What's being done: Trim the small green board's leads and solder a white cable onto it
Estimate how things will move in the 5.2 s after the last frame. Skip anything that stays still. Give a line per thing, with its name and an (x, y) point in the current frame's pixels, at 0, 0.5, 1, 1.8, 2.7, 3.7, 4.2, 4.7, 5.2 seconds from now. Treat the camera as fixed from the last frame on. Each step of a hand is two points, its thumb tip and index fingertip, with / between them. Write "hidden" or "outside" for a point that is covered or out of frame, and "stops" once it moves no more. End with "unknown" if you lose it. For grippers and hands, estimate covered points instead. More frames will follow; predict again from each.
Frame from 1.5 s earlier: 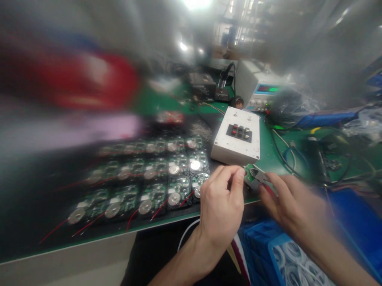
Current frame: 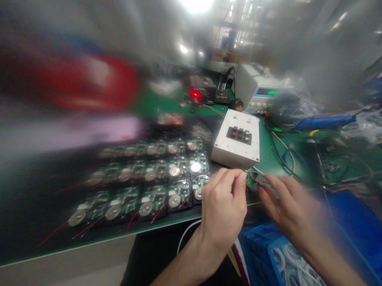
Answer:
small green circuit board: (251, 178) (250, 179) (250, 178) (250, 179) (255, 192) (248, 196) stops
red-handled wire cutters: (266, 184) (261, 182) (262, 183) (260, 182) (274, 181) (280, 214) (279, 214) (280, 215) (283, 214)
left hand: (242, 176)/(247, 179) (241, 175)/(247, 177) (241, 175)/(246, 179) (242, 177)/(248, 179) (243, 200)/(253, 197) (241, 211)/(253, 204) stops
right hand: (263, 190)/(265, 177) (260, 185)/(261, 179) (259, 187)/(263, 176) (260, 185)/(262, 178) (263, 188)/(257, 183) (287, 222)/(274, 209) (288, 221)/(276, 216) (284, 218)/(273, 212) (285, 220)/(274, 209)

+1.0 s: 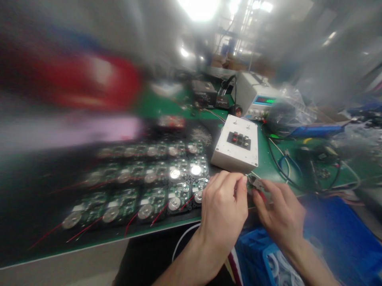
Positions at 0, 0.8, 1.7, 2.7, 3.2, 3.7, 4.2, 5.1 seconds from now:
small green circuit board: (249, 183) (250, 183) (253, 196) (247, 200) stops
red-handled wire cutters: (260, 188) (258, 186) (272, 186) (277, 218) (277, 218) (277, 219) (279, 218) (274, 216)
left hand: (241, 180)/(245, 183) (242, 181)/(247, 184) (242, 204)/(253, 201) (240, 215)/(252, 208) (239, 218)/(252, 210) (240, 218)/(252, 210) (240, 217)/(251, 210) (237, 213)/(248, 210)
right hand: (256, 192)/(261, 181) (258, 190)/(259, 182) (261, 192)/(255, 188) (284, 226)/(271, 213) (284, 225)/(273, 220) (281, 222)/(270, 216) (281, 224)/(271, 213) (278, 219)/(271, 220)

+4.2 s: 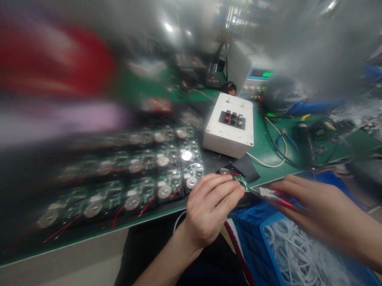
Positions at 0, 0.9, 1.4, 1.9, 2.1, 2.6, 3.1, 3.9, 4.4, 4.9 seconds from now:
small green circuit board: (241, 182) (240, 182) (240, 181) (241, 182) (242, 181) (243, 184) (238, 182) (230, 187) (232, 177) (238, 171)
black housing with metal disc: (226, 172) (226, 172) (226, 172) (226, 172) (226, 172) (226, 172) (226, 172) (226, 172) (227, 183) (231, 184)
red-handled wire cutters: (275, 196) (269, 195) (269, 194) (269, 194) (269, 193) (270, 156) (266, 152) stops
left hand: (234, 199)/(245, 191) (231, 195)/(242, 192) (232, 196)/(244, 193) (232, 196)/(243, 192) (233, 196)/(244, 191) (232, 194)/(244, 189) (226, 200)/(238, 195) (211, 199)/(221, 196) (215, 188)/(222, 181) (224, 172)/(231, 170)
right hand: (277, 202)/(266, 192) (274, 197)/(267, 198) (268, 197)/(264, 194) (272, 195)/(265, 196) (269, 195)/(265, 197) (265, 160)/(272, 151) (246, 164)/(243, 164) (226, 164)/(219, 159) (278, 189)/(275, 190) (282, 176)/(281, 177)

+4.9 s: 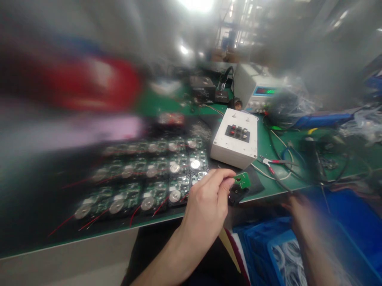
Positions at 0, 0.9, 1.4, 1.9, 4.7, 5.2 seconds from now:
small green circuit board: (242, 181) (241, 186) (248, 181) (252, 175) hidden hidden
black housing with metal disc: (236, 193) (228, 193) (234, 189) (237, 179) hidden hidden
white cable: (183, 229) (183, 229) (207, 212) (174, 236) (168, 146) (168, 146)
left hand: (229, 181)/(236, 180) (200, 233)/(196, 226) (194, 227)/(195, 222) (168, 230)/(179, 201) outside unknown
right hand: (289, 189)/(289, 192) (247, 184)/(245, 186) (251, 176)/(249, 176) (256, 173)/(257, 172) unknown

